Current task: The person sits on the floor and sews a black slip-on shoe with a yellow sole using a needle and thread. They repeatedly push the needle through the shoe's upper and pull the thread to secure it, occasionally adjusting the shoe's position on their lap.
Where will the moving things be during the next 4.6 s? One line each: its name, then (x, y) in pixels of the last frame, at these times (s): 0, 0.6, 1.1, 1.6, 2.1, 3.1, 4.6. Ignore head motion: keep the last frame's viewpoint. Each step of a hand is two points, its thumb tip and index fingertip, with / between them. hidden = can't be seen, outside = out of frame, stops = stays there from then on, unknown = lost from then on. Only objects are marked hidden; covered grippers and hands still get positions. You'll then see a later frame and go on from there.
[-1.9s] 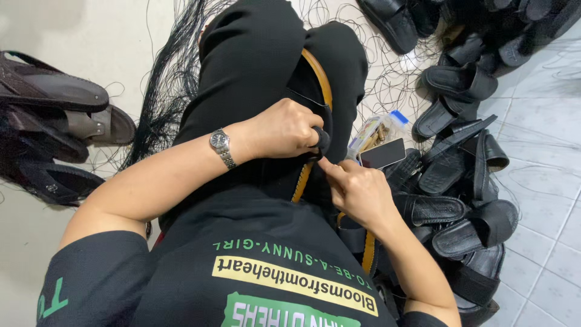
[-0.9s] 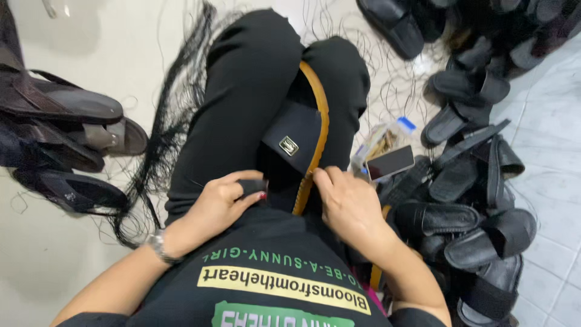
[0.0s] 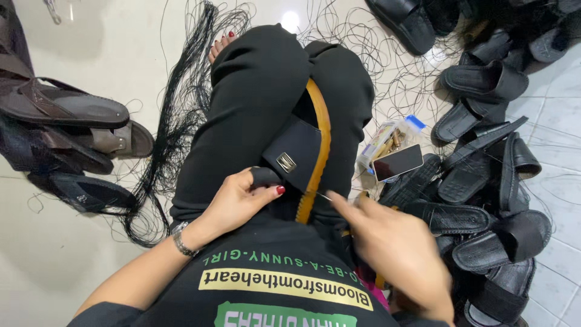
wooden-handled sewing awl: (329, 199) (332, 209) (360, 203) (354, 198) (348, 194) hidden (318, 179)
black sewing thread: (290, 191) (275, 182) (250, 167) (236, 165) (277, 202) (301, 182) hidden
left hand: (280, 190)/(280, 188) (265, 185)/(264, 174) (221, 169)/(220, 161) (139, 154)/(128, 146) (274, 218)/(276, 212) (160, 149)/(145, 133) (303, 163)/(295, 159)
right hand: (364, 227)/(337, 194) (339, 206)/(331, 194) (337, 189)/(334, 185) unknown

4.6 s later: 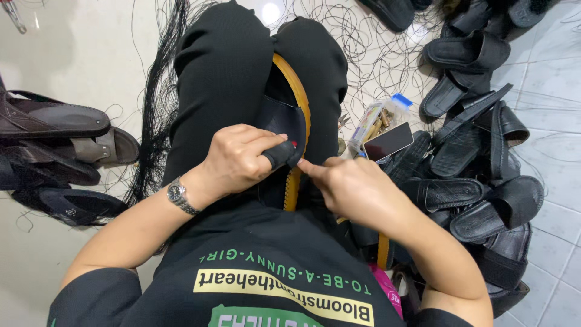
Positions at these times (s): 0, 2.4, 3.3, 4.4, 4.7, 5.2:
black slide sandal with yellow sole: (286, 127) (279, 134) (279, 134) (290, 131) (289, 132) (292, 111)
wooden-handled sewing awl: (304, 165) (513, 203) (360, 160) (327, 172) (313, 162) (307, 161)
black sewing thread: hidden (262, 198) (313, 153) (328, 150) stops
left hand: (285, 150)/(278, 148) (242, 187)/(231, 173) (161, 180)/(142, 206) (298, 190)/(293, 134) (297, 187)/(292, 127) (272, 190)/(254, 153)
right hand: (319, 181)/(304, 171) (453, 170)/(452, 150) (340, 162)/(350, 145) (331, 188)/(310, 163) (314, 172)/(302, 157) (329, 151)/(323, 145)

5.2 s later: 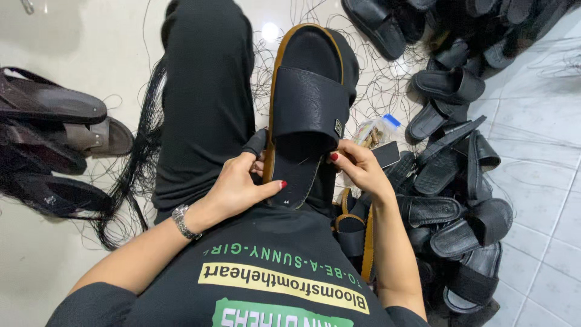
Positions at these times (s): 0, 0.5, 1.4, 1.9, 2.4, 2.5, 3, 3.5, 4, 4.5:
black slide sandal with yellow sole: (306, 114) (295, 135) (295, 135) (304, 134) (303, 137) (300, 134) (300, 136) (300, 137) (300, 137) (290, 137)
wooden-handled sewing awl: (316, 161) (312, 159) (329, 188) (337, 179) (339, 182) (337, 182) (339, 180) (336, 181) (333, 175) (311, 171)
black sewing thread: (300, 165) (266, 187) (238, 159) hidden hidden hidden hidden hidden hidden (272, 192)
left hand: (279, 187)/(263, 150) (248, 184)/(253, 177) (206, 164)/(187, 164) (294, 198)/(297, 126) (294, 200)/(296, 129) (296, 199)/(292, 127) (298, 197)/(293, 129) (301, 197)/(296, 129) (301, 196)/(306, 131) (253, 212)/(256, 200)
right hand: (333, 156)/(327, 150) (320, 170)/(317, 162) (352, 203)/(335, 179) (338, 186)/(319, 170) (341, 193)/(318, 171) (341, 195)/(319, 169) (342, 195)/(320, 168) (341, 191)/(319, 167) (333, 183)/(318, 169) (323, 183)/(320, 174)

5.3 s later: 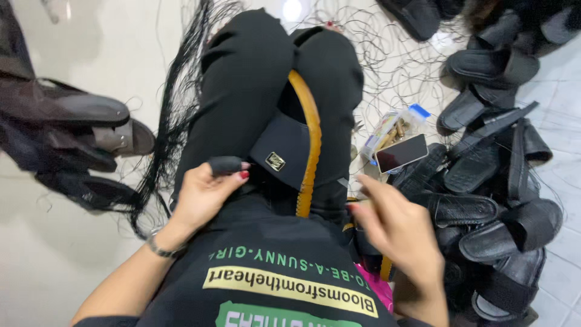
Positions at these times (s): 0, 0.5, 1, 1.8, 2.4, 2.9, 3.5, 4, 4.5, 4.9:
wooden-handled sewing awl: (358, 200) (338, 187) (320, 183) (309, 176) (343, 200) (333, 186) (331, 201) (345, 182) (338, 188) (336, 180)
black sewing thread: (254, 165) hidden hidden (284, 179) (313, 183) (308, 181) (305, 199) (309, 176) (232, 165) hidden
left hand: (244, 181)/(244, 170) (296, 204)/(289, 137) (303, 207)/(300, 141) (278, 181)/(274, 175) (258, 176)/(255, 161) (247, 178)/(241, 165) (257, 209)/(234, 209) (260, 211)/(233, 216) (185, 137)/(141, 108) (299, 202)/(289, 132)
right hand: (357, 208)/(359, 179) (339, 197)/(318, 180) (332, 196)/(319, 178) (318, 180)/(321, 182) (320, 202)/(320, 191) (348, 177)/(343, 171) (316, 190)/(320, 173) (314, 175)/(317, 177) (332, 191)/(312, 172) (336, 186)/(312, 173)

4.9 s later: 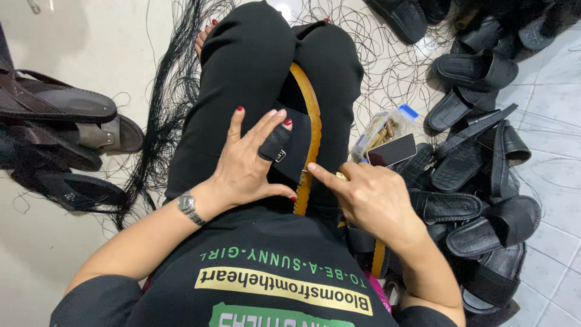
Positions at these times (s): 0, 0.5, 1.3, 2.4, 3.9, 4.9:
wooden-handled sewing awl: (337, 175) (333, 183) hidden (344, 191) (363, 192) (380, 168)
black sewing thread: hidden hidden (267, 200) (257, 168) (320, 181) (328, 155)
left hand: (298, 198)/(291, 127) (308, 194)/(305, 143) (256, 214)/(264, 208) (251, 169)/(250, 155) (254, 197)/(247, 194) (183, 173)/(143, 181)
right hand: (337, 181)/(313, 169) (338, 196)/(320, 170) (324, 186)/(316, 176) (315, 195)/(318, 197) (351, 181)/(352, 159) (371, 176)/(369, 153)

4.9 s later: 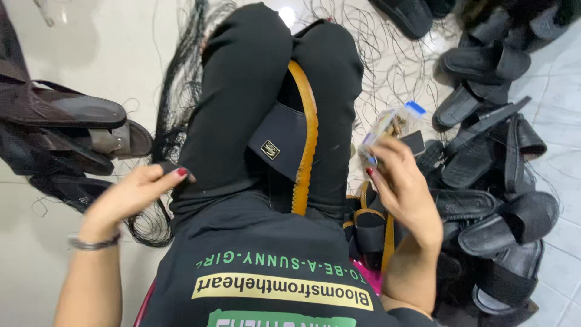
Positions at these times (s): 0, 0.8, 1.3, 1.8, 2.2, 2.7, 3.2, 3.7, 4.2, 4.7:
black slide sandal with yellow sole: (288, 139) (288, 139) (294, 136) (298, 137) (297, 135) (303, 116) (285, 141) stops
wooden-handled sewing awl: (381, 162) (364, 177) (343, 174) (341, 174) (322, 167) (314, 162) (305, 158) (328, 175) (354, 193) (368, 179)
black sewing thread: (329, 150) (217, 142) hidden hidden hidden (293, 168) (259, 192) (255, 183) (250, 175) (324, 164)
left hand: (186, 173)/(148, 181) (129, 139)/(132, 154) (286, 195)/(280, 121) (298, 196)/(298, 119) (299, 196)/(303, 123) (280, 190)/(264, 158) (237, 192)/(245, 174) (283, 176)/(281, 165) (239, 179)/(240, 167) (206, 167)/(203, 156)
right hand: (373, 170)/(369, 147) (343, 174)/(340, 173) (345, 183)/(323, 161) (347, 192)/(324, 164) (323, 178)/(308, 161) (339, 152)/(333, 143) (316, 167)/(312, 159) (323, 173)/(321, 169) (326, 197)/(325, 194) (376, 161)/(370, 154)

